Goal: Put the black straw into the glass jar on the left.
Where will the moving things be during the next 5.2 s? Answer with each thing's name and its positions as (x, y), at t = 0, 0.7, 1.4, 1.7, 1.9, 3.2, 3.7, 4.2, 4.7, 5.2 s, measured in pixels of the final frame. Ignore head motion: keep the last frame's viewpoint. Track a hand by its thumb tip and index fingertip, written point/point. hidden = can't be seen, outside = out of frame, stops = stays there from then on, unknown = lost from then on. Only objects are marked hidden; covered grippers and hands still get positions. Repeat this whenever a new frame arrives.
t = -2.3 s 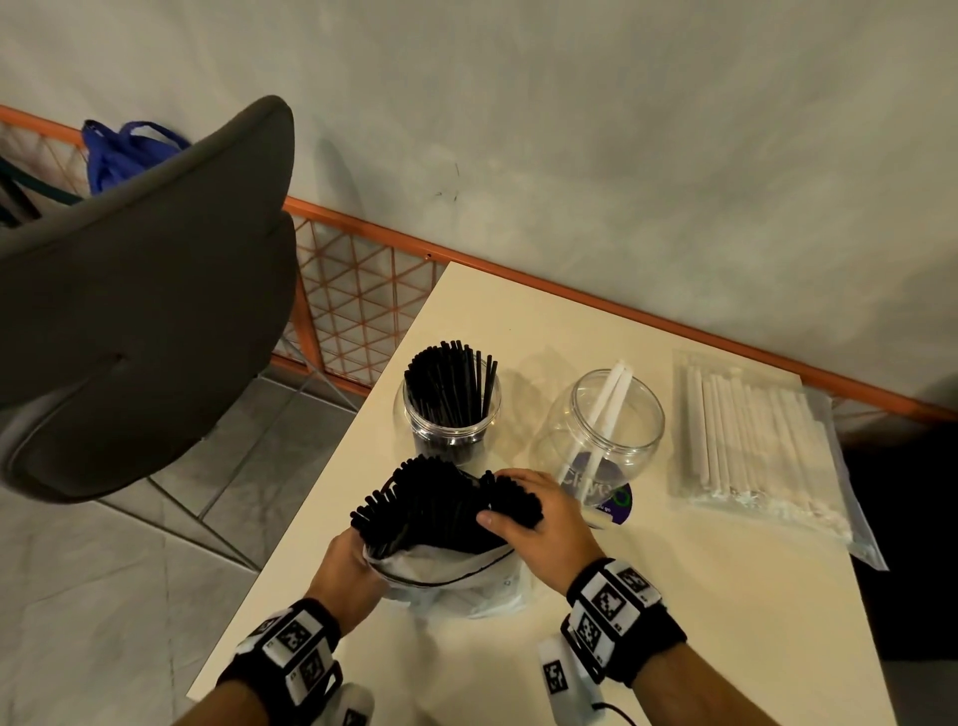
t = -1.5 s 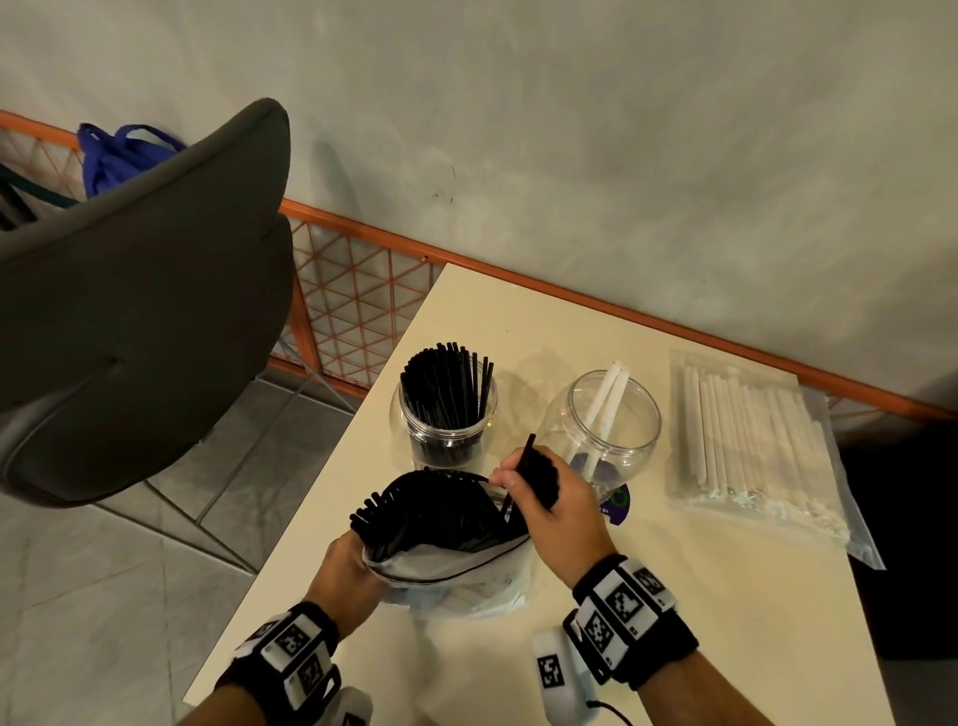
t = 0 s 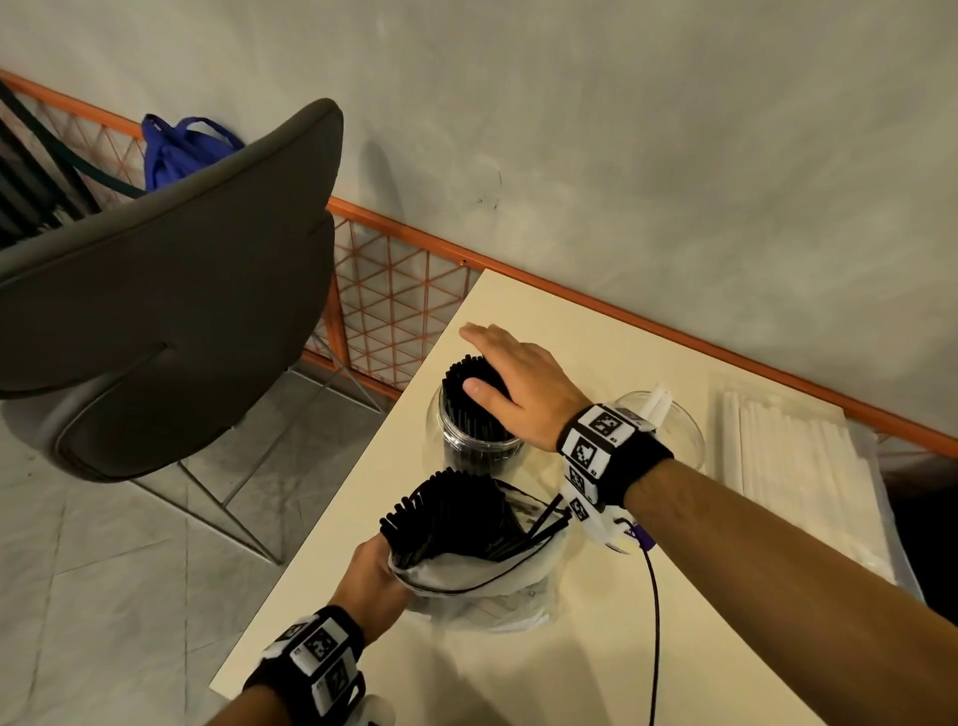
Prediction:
clear plastic bag of black straws: (473, 569) (473, 567) (487, 602) (490, 608) (491, 592) (484, 550) stops
bunch of black straws: hidden hidden hidden hidden hidden (585, 490) (627, 341) (537, 327) (523, 342) hidden
left hand: (419, 566)/(438, 544) (425, 565)/(437, 542) (495, 592)/(474, 495) (494, 542)/(512, 540) (490, 546)/(508, 522) (454, 546)/(456, 534) (457, 543)/(447, 531) (453, 549)/(452, 530) (454, 551)/(453, 534) (460, 557)/(458, 535)
right hand: (470, 377)/(464, 328) (544, 523)/(553, 430) (483, 599)/(503, 478) (484, 612)/(484, 507) (486, 588)/(491, 508) (542, 481)/(555, 482) (591, 298)/(618, 296) (501, 290)/(518, 283) (485, 309)/(502, 305) (480, 373)/(467, 333)

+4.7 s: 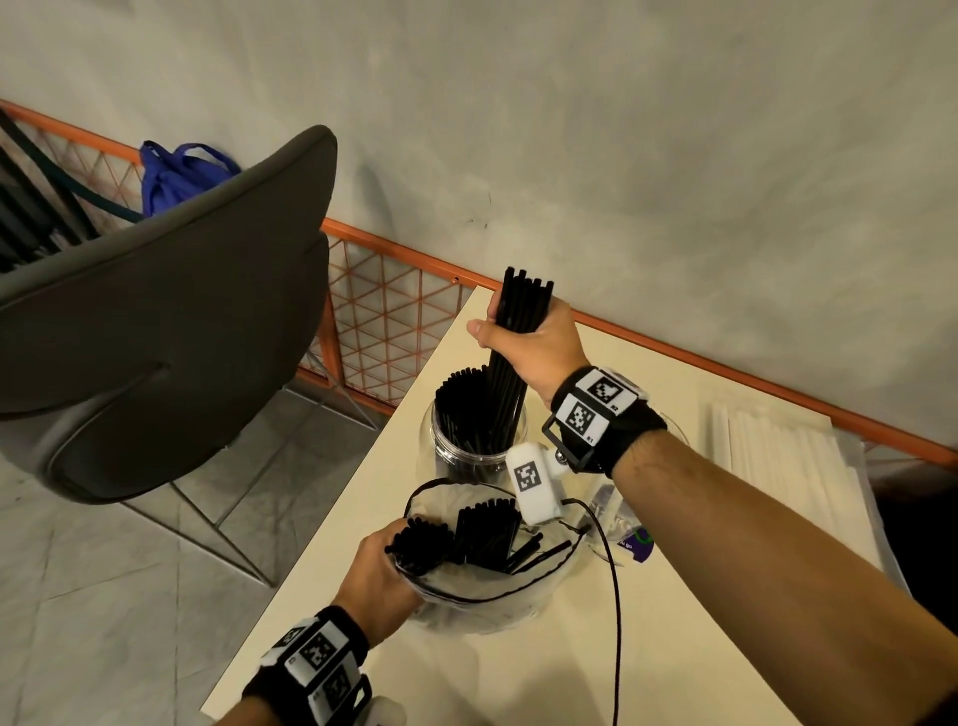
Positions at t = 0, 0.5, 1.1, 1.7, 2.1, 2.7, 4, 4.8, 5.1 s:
clear plastic bag of black straws: (484, 563) (484, 564) (483, 563) (479, 561) (479, 569) (477, 582) (468, 586) (469, 580) (477, 575)
bunch of black straws: (488, 533) (490, 535) (489, 535) (488, 533) (504, 544) (486, 538) (500, 539) (513, 524) (565, 443)
right hand: (475, 325)/(490, 321) (471, 387)/(458, 348) (474, 416)/(448, 379) (542, 456)/(526, 429) (556, 587)/(541, 562) (497, 587)/(505, 519) (466, 566)/(475, 549) (478, 523)/(483, 514) (537, 395)/(547, 389)

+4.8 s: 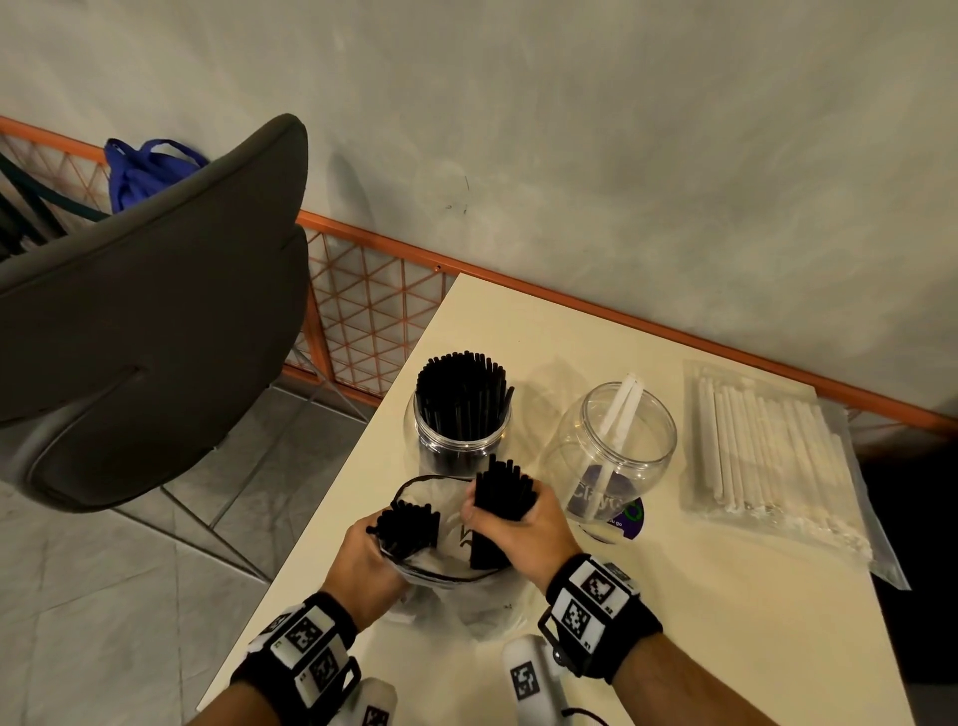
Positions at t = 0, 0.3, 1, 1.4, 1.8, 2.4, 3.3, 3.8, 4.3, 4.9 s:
bunch of black straws: (498, 509) (541, 425) (488, 323) (484, 326) (488, 334) (480, 356) hidden hidden hidden hidden
left hand: (440, 544)/(440, 530) (433, 536)/(436, 524) (436, 540)/(431, 533) (432, 543)/(431, 534) (429, 545)/(428, 540) (437, 544)/(429, 537) (431, 542)/(429, 536) (434, 542)/(431, 534) (434, 545)/(429, 536) (451, 578)/(419, 487)
right hand: (463, 510)/(468, 500) (511, 379)/(520, 371) (445, 286)/(459, 279) (439, 305)/(456, 294) (445, 321)/(460, 312) (447, 354)/(459, 340) (443, 352)/(428, 316) (440, 408)/(421, 364) (456, 387)/(453, 352) (423, 587)/(419, 507)

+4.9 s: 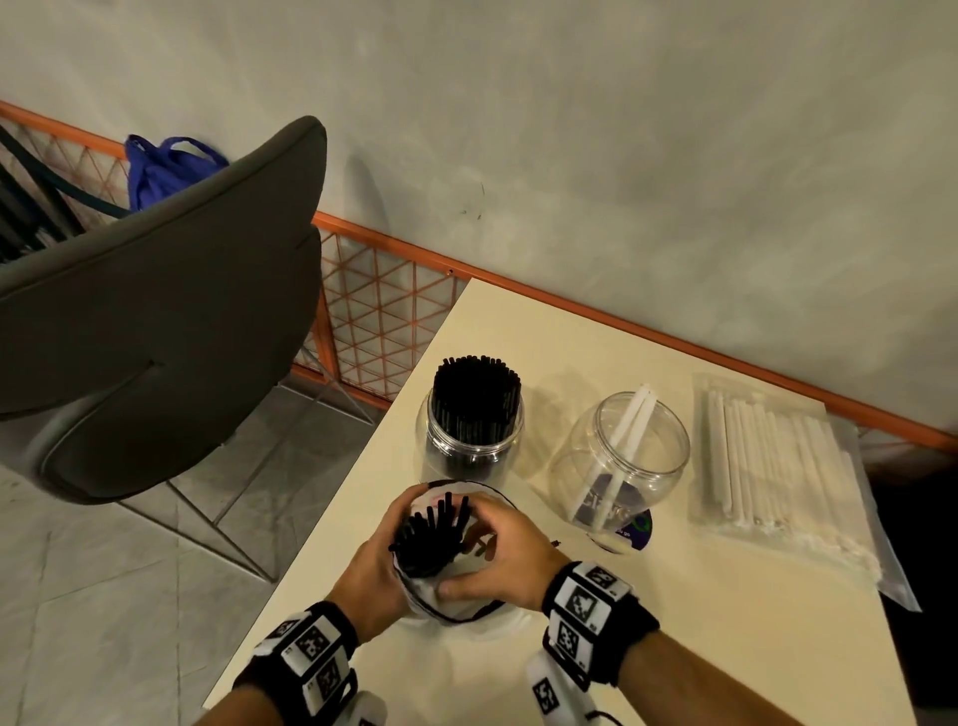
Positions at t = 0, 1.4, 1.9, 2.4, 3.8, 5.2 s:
bunch of black straws: hidden hidden (465, 514) (480, 510) (549, 384) (507, 344)
left hand: (463, 582)/(432, 490) (417, 585)/(421, 566) unknown
right hand: (435, 591)/(433, 510) (403, 574)/(416, 531) (432, 534)/(435, 505) (442, 499)/(458, 499) (514, 328)/(546, 335) (454, 303)/(490, 306)

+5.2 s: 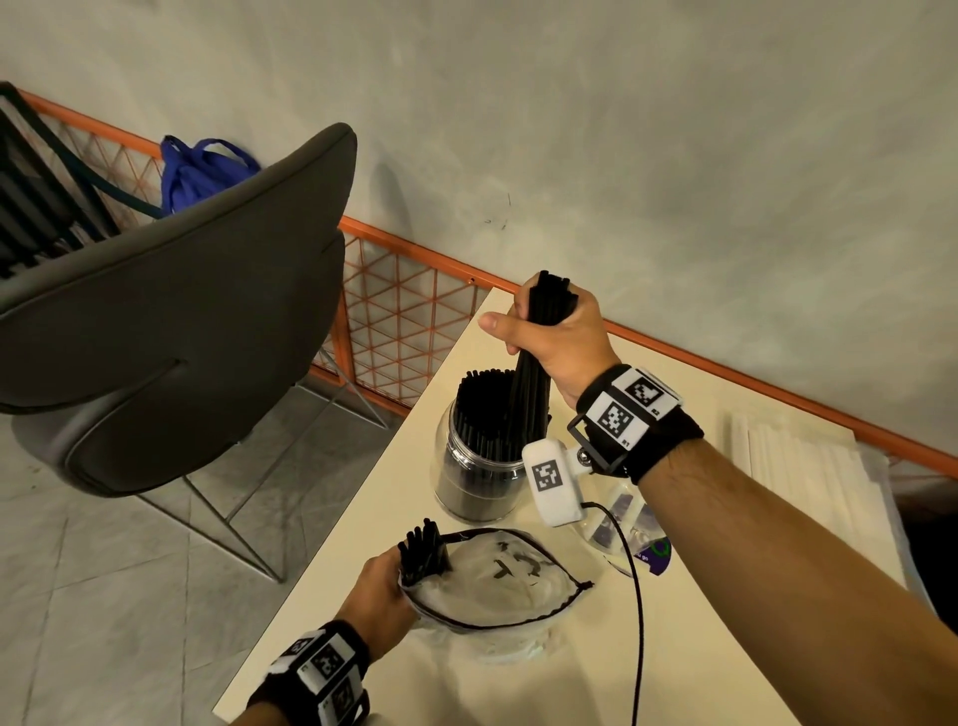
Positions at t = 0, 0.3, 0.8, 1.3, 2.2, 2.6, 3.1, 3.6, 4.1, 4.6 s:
bunch of black straws: (537, 362) (539, 377) (535, 397) (536, 403) (527, 417) (526, 412) hidden hidden hidden hidden
right hand: (485, 318)/(522, 323) (494, 334)/(523, 338) (502, 357)/(511, 376) (505, 367)/(509, 371) (496, 412)/(518, 410) (508, 421)/(528, 418) (531, 427)/(536, 416) (526, 437)/(537, 428) (504, 404)/(524, 343) (499, 407)/(494, 353)

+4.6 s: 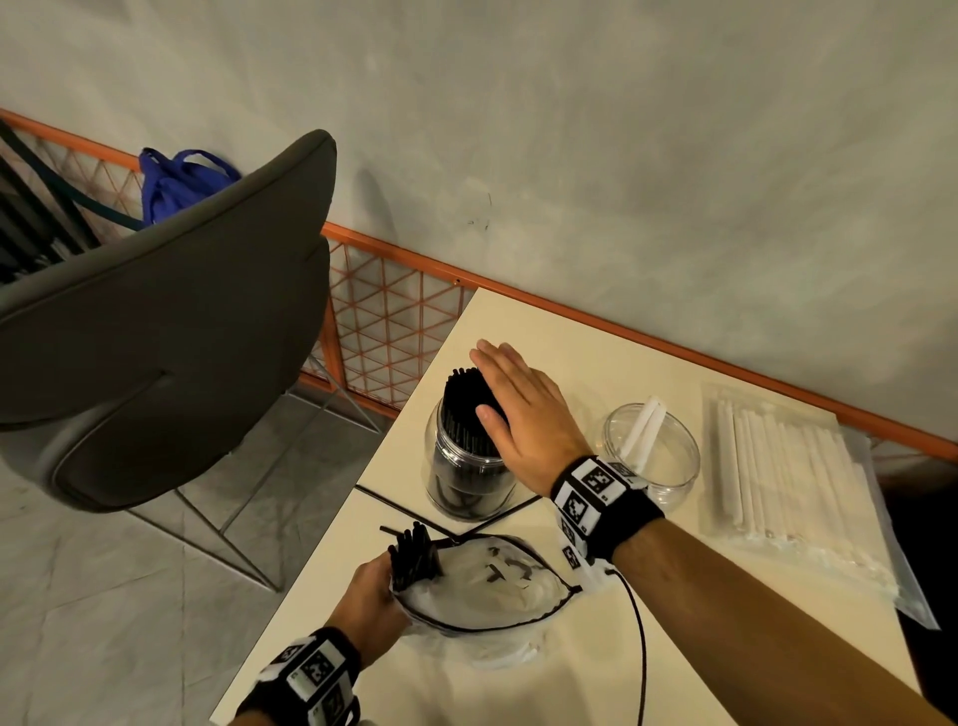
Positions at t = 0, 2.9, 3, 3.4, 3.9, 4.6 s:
clear plastic bag of black straws: (481, 597) hidden (441, 653) (445, 652) (449, 655) (454, 649)
few loose black straws: (449, 533) (473, 604) (473, 606) (471, 582) (479, 586) (537, 524)
right hand: (482, 403)/(476, 351) (475, 585)/(474, 579) (483, 587)/(476, 576) (494, 582)/(492, 567) (501, 586)/(494, 565) (514, 526)/(526, 560)

